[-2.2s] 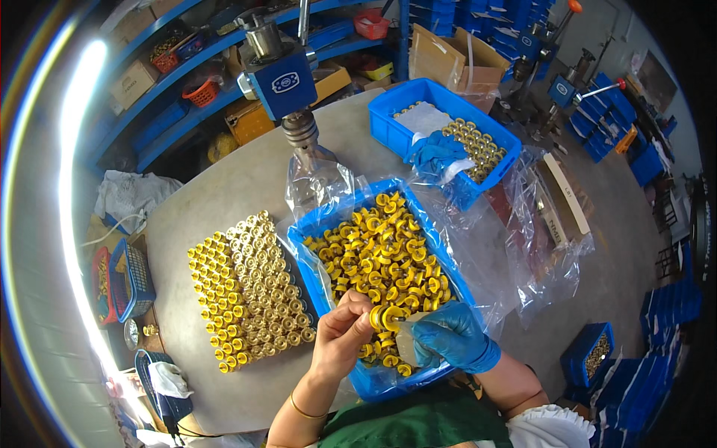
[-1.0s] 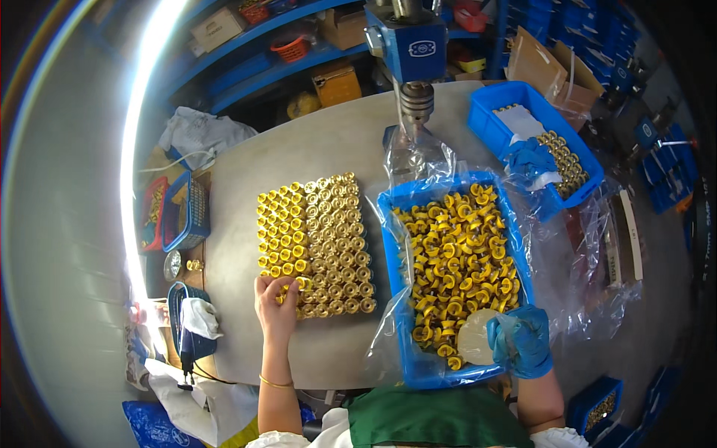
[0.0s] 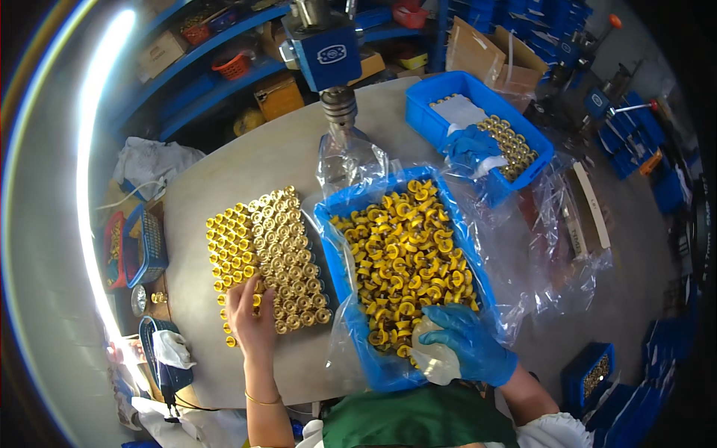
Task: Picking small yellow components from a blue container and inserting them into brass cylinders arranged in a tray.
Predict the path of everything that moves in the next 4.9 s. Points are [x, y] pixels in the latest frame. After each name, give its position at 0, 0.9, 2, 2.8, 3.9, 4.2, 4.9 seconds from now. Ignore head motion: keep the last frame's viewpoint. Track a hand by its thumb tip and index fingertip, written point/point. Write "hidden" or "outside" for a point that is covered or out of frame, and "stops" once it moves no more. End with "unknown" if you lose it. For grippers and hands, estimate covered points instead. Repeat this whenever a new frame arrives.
translucent squeeze bottle: [437, 352] [444, 325] [437, 336] [436, 336] [433, 332] [443, 324] [447, 315]
yellow spool-shaped component: hidden hidden [383, 308] [383, 312] [403, 320] [423, 317] [437, 296]
left hand: [269, 294]/[260, 281] [360, 293]/[355, 301] [375, 314]/[371, 306] [371, 311]/[378, 311] [417, 330]/[413, 320] [407, 327]/[399, 312] [409, 375]/[398, 343]
right hand: [435, 363]/[431, 334] [436, 323]/[434, 320] [431, 341]/[423, 342] [430, 340]/[428, 346] [421, 342]/[414, 310] [428, 330]/[422, 304] [443, 299]/[441, 278]

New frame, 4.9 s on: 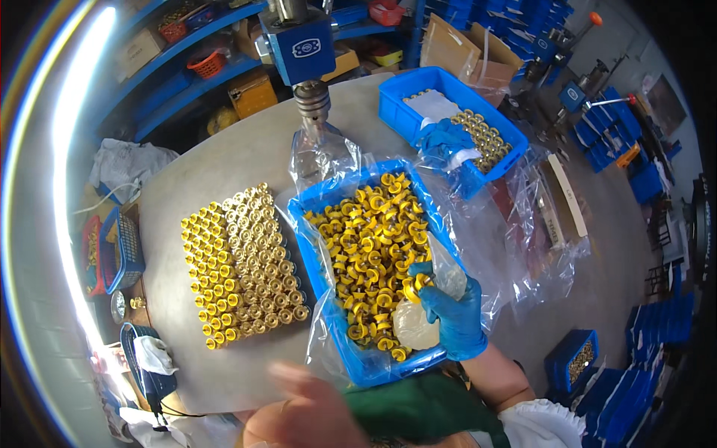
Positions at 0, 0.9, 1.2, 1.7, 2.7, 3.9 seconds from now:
translucent squeeze bottle: [428, 307] [427, 313] [418, 327] [418, 327] [422, 326] [424, 325]
yellow spool-shaped component: [417, 288] [411, 300] [366, 296] [371, 305] [329, 309] hidden
left hand: [394, 366]/[382, 333] [397, 314]/[392, 305] [358, 305]/[355, 296] [359, 309]/[361, 303] [315, 314]/[313, 307] [268, 299]/[261, 288]
right hand: [423, 291]/[420, 270] [417, 304]/[416, 279] [425, 323]/[415, 337] [420, 316]/[414, 335] [448, 314]/[429, 333] [456, 311]/[435, 327]

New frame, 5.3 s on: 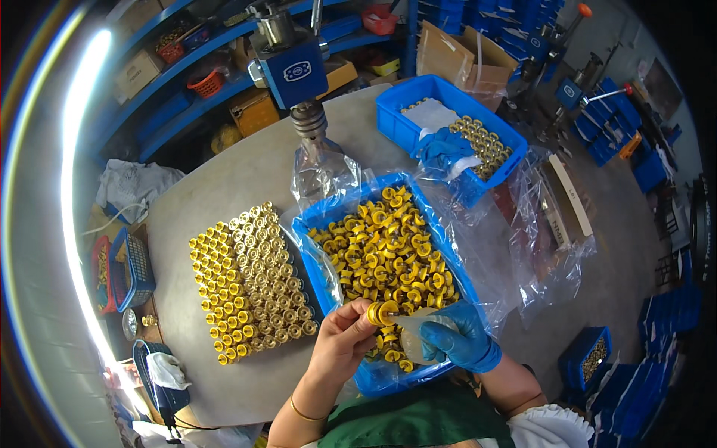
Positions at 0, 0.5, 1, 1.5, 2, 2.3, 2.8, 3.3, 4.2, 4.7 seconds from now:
yellow spool-shaped component: [382, 314] [380, 313] [383, 316] [417, 312] [379, 305] [383, 316] [382, 316] [374, 327] [251, 344] [253, 346]
left hand: [370, 314]/[371, 313] [365, 308]/[371, 317] [365, 311]/[373, 313] [402, 334]/[386, 319] [370, 314]/[365, 308] [373, 322]/[370, 314] [366, 313]/[373, 316] [359, 323]/[365, 326] [246, 346]/[241, 347] [252, 349]/[247, 348]
right hand: [427, 330]/[420, 342] [426, 333]/[419, 343] [442, 326]/[427, 340] [417, 325]/[409, 292] [435, 318]/[416, 310] [426, 327]/[422, 346] [424, 327]/[417, 341] [438, 331]/[423, 344] [457, 317]/[443, 331] [457, 319]/[443, 332]

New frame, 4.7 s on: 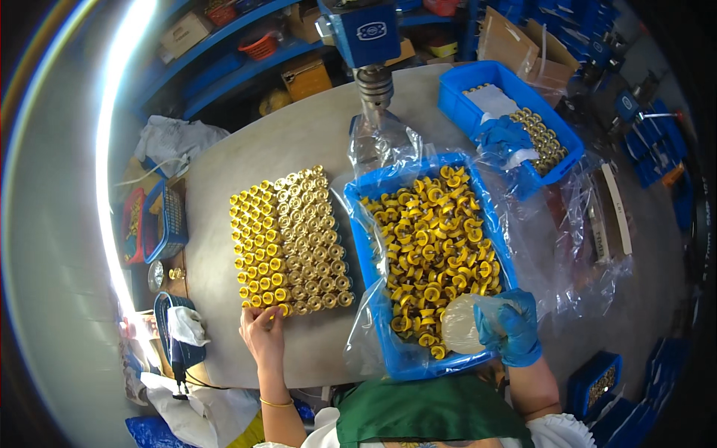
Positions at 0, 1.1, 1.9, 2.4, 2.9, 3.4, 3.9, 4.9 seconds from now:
yellow spool-shaped component: hidden hidden [426, 305] [427, 305] [431, 308] [459, 301] [431, 286] [430, 297]
left hand: [281, 314]/[275, 311] [405, 289]/[394, 292] [416, 304]/[417, 302] [411, 299]/[420, 302] [413, 304]/[418, 304] [443, 320]/[430, 307] [423, 294]/[419, 287] [414, 291]/[422, 302]
right hand: [503, 311]/[485, 323] [482, 321]/[466, 332] [460, 328]/[455, 330] [462, 328]/[456, 329] [476, 334]/[466, 325] [464, 313]/[459, 281] [474, 316]/[465, 288] [469, 318]/[460, 332]

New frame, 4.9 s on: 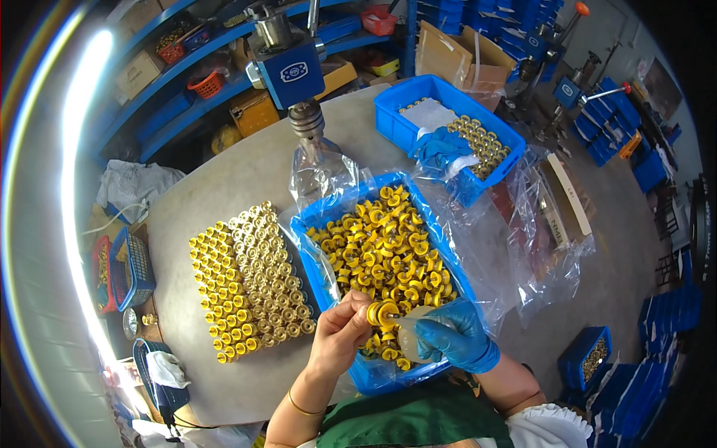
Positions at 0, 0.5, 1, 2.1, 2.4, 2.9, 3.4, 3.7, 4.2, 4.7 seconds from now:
yellow spool-shaped component: [382, 314] [369, 316] [222, 223] hidden hidden hidden hidden hidden hidden hidden
yellow spool-shaped component: hidden hidden hidden hidden [389, 225] [367, 271] [381, 309] [381, 310] [381, 310] [385, 315]
left hand: [365, 310]/[375, 319] [350, 311]/[357, 316] [218, 219]/[214, 220] [245, 208]/[238, 196] [389, 240]/[389, 234] [366, 274]/[358, 275] [370, 314]/[370, 304] [368, 307]/[373, 309] [366, 306]/[374, 308] [387, 318]/[384, 305]
right hand: [422, 327]/[416, 342] [432, 331]/[419, 340] [452, 316]/[427, 328] [429, 316]/[418, 333] [436, 321]/[428, 342] [436, 316]/[422, 335] [419, 325]/[414, 340] [414, 328]/[409, 338] [418, 324]/[415, 340] [399, 329]/[394, 297]

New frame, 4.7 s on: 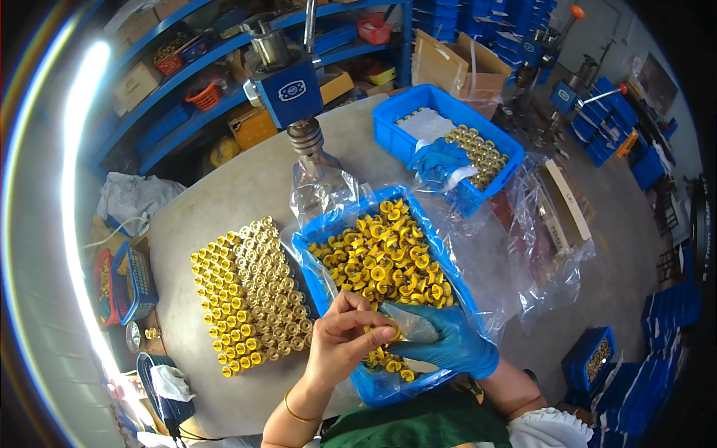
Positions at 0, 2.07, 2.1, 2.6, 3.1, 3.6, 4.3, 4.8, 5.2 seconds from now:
yellow spool-shaped component: [388, 330] [386, 316] [386, 316] [383, 319] [331, 302] [224, 247] hidden hidden hidden
left hand: [390, 333]/[386, 321] [373, 320]/[375, 315] [373, 320]/[375, 315] [368, 316]/[377, 318] [312, 301]/[317, 302] [226, 246]/[221, 247] [344, 260]/[343, 250] [366, 274]/[357, 281] [375, 326]/[371, 319]
right hand: [402, 344]/[396, 313] [421, 329]/[420, 353] [421, 329]/[421, 354] [421, 329]/[423, 353] [439, 328]/[428, 348] [444, 325]/[432, 346] [438, 333]/[430, 351] [439, 331]/[423, 349] [425, 341]/[415, 354]

